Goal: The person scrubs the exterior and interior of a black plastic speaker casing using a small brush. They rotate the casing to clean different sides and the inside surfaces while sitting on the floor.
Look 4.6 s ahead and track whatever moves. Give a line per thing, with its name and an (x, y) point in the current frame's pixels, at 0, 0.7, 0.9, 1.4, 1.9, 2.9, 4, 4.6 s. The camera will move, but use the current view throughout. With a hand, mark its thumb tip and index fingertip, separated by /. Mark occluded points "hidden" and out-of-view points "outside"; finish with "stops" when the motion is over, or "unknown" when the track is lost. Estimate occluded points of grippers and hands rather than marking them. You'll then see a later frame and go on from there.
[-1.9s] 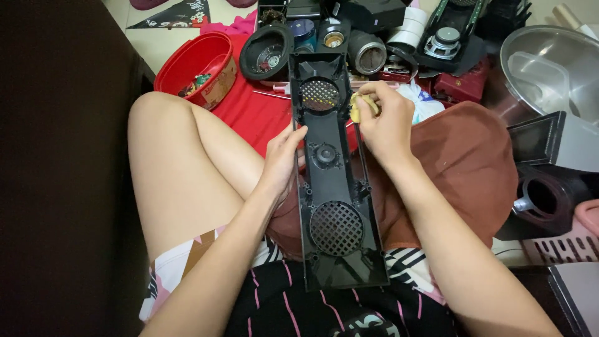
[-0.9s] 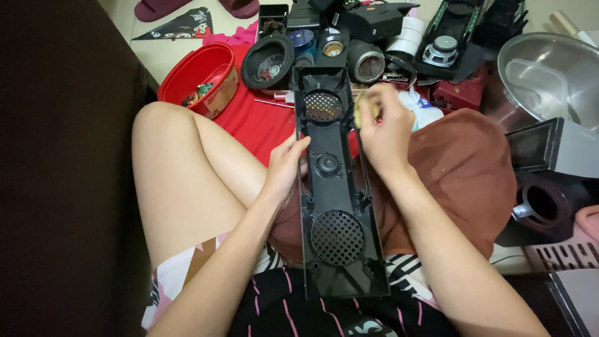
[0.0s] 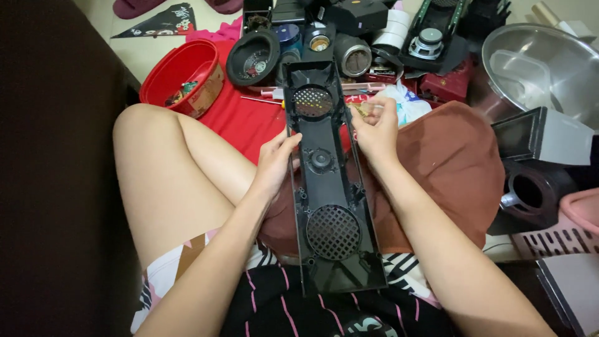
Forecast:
black plastic speaker casing: (323, 168) (324, 168) (326, 167) (325, 170) (308, 161) (317, 170) (318, 179) (323, 186)
small yellow scrubbing pad: (361, 110) (353, 116) (351, 117) (344, 122) (329, 144) (307, 151) (310, 154) (309, 164)
left hand: (303, 136)/(300, 126) (304, 135)/(301, 126) (305, 135)/(303, 126) (305, 136)/(301, 129) (283, 121)/(276, 114) (297, 136)/(290, 126) (302, 134)/(302, 127) (299, 146)/(304, 147)
right hand: (353, 109)/(370, 100) (352, 110)/(348, 128) (359, 107)/(350, 123) (346, 125)/(352, 109) (328, 146)/(332, 131) (305, 154)/(300, 144) (305, 155)/(302, 142) (309, 164)/(314, 165)

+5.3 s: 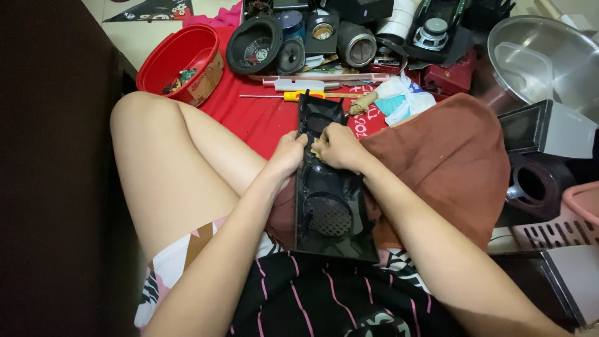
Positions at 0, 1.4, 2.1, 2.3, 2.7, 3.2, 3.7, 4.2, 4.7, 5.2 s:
small yellow scrubbing pad: (317, 148) (325, 157) (323, 151) (324, 154) (325, 147) (321, 156) (321, 148) (321, 144) (324, 134) (318, 142)
right hand: (315, 148)/(323, 153) (320, 158)/(325, 154) (329, 149)/(328, 152) (326, 151)/(325, 153) (317, 139)/(315, 138) (312, 154)/(309, 150) (325, 145)/(317, 149) (314, 155)/(316, 147) (319, 146)/(321, 136) (314, 150)/(315, 141)

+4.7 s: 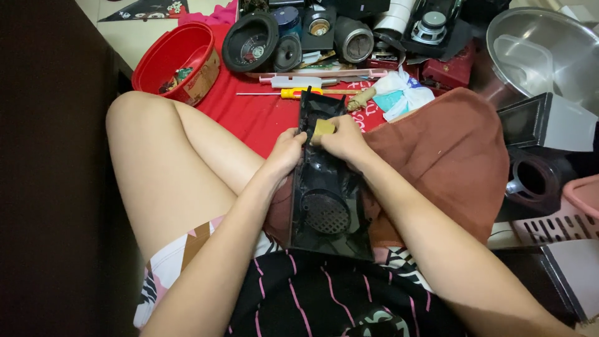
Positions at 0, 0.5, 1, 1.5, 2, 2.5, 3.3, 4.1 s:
black plastic speaker casing: (324, 169) (324, 170) (323, 171) (323, 170) (327, 166) (323, 136) (332, 127) (330, 126)
small yellow scrubbing pad: (323, 131) (316, 139) (314, 140) (315, 141) (337, 114) (370, 94) (325, 158) (323, 175)
left hand: (309, 133)/(305, 133) (306, 133)/(304, 134) (304, 133)/(300, 132) (302, 131)/(301, 133) (308, 156)/(311, 153) (301, 127)/(303, 118) (298, 136)/(298, 151) (296, 149)/(297, 151)
right hand: (318, 143)/(320, 133) (312, 147)/(313, 138) (319, 149)/(317, 140) (323, 148)/(317, 143) (332, 119)/(340, 110) (367, 97)/(374, 91) (325, 163)/(323, 148) (326, 180)/(321, 172)

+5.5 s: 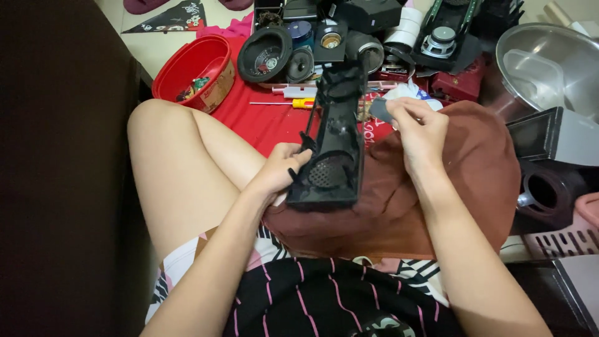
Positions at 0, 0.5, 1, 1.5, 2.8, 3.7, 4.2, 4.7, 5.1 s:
black plastic speaker casing: (336, 131) (325, 119) (326, 116) stops
small yellow scrubbing pad: (380, 110) (354, 118) (340, 128) (341, 133) (350, 137) (351, 126) (352, 132) (349, 130) (348, 135)
left hand: (314, 149)/(316, 157) (308, 148)/(312, 149) stops
right hand: (388, 106)/(392, 100) (351, 127)/(355, 107) (349, 136)/(335, 128) (352, 143)/(336, 140) (358, 144)/(344, 145) (358, 139)/(344, 136) (360, 141)/(345, 140) (355, 142)/(343, 138) (354, 145)/(342, 143)

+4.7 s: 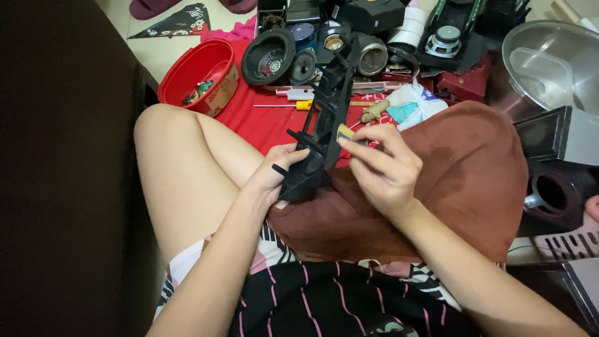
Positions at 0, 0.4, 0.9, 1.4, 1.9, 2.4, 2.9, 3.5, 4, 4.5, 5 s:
black plastic speaker casing: (328, 118) (327, 117) (327, 118) (328, 118) (328, 120) (327, 119) (328, 117) (327, 118) (326, 117) (326, 117) (342, 122)
small yellow scrubbing pad: (346, 134) (345, 139) (347, 134) (347, 133) (343, 142) (346, 134) (348, 131) (337, 146) (335, 143) (337, 115) (362, 80)
right hand: (353, 146)/(341, 143) (353, 149)/(340, 147) (354, 144)/(340, 143) (355, 145)/(340, 144) (349, 153)/(337, 152) (354, 145)/(342, 143) (355, 141)/(341, 142) (346, 157)/(332, 155) (345, 153)/(329, 152) (356, 150)/(335, 117) (369, 116)/(360, 80)

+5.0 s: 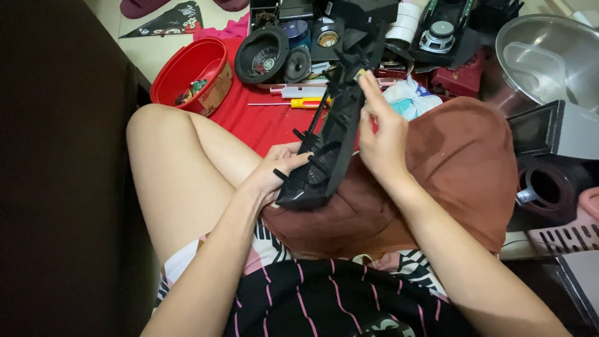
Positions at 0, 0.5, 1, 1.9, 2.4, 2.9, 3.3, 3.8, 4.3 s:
black plastic speaker casing: (341, 118) (351, 121) (333, 107) (318, 96) (316, 97) (332, 102) (314, 95) (328, 113) (326, 121)
small yellow scrubbing pad: (360, 75) (383, 91) hidden hidden hidden hidden hidden (341, 121) (320, 158)
left hand: (315, 155)/(316, 152) (322, 157)/(325, 152) (310, 145)/(312, 141) (298, 140)/(303, 136) (298, 141)/(304, 136) (304, 142)/(311, 137) (292, 138)/(300, 132) (304, 148)/(305, 134) (309, 144)/(309, 142)
right hand: (368, 112)/(359, 75) (377, 99)/(384, 82) (346, 140)/(345, 123) (324, 157)/(324, 152) (329, 157)/(329, 156) (331, 155)/(329, 153) (351, 148)/(346, 133) (355, 129)/(344, 121) (324, 166)/(321, 168)

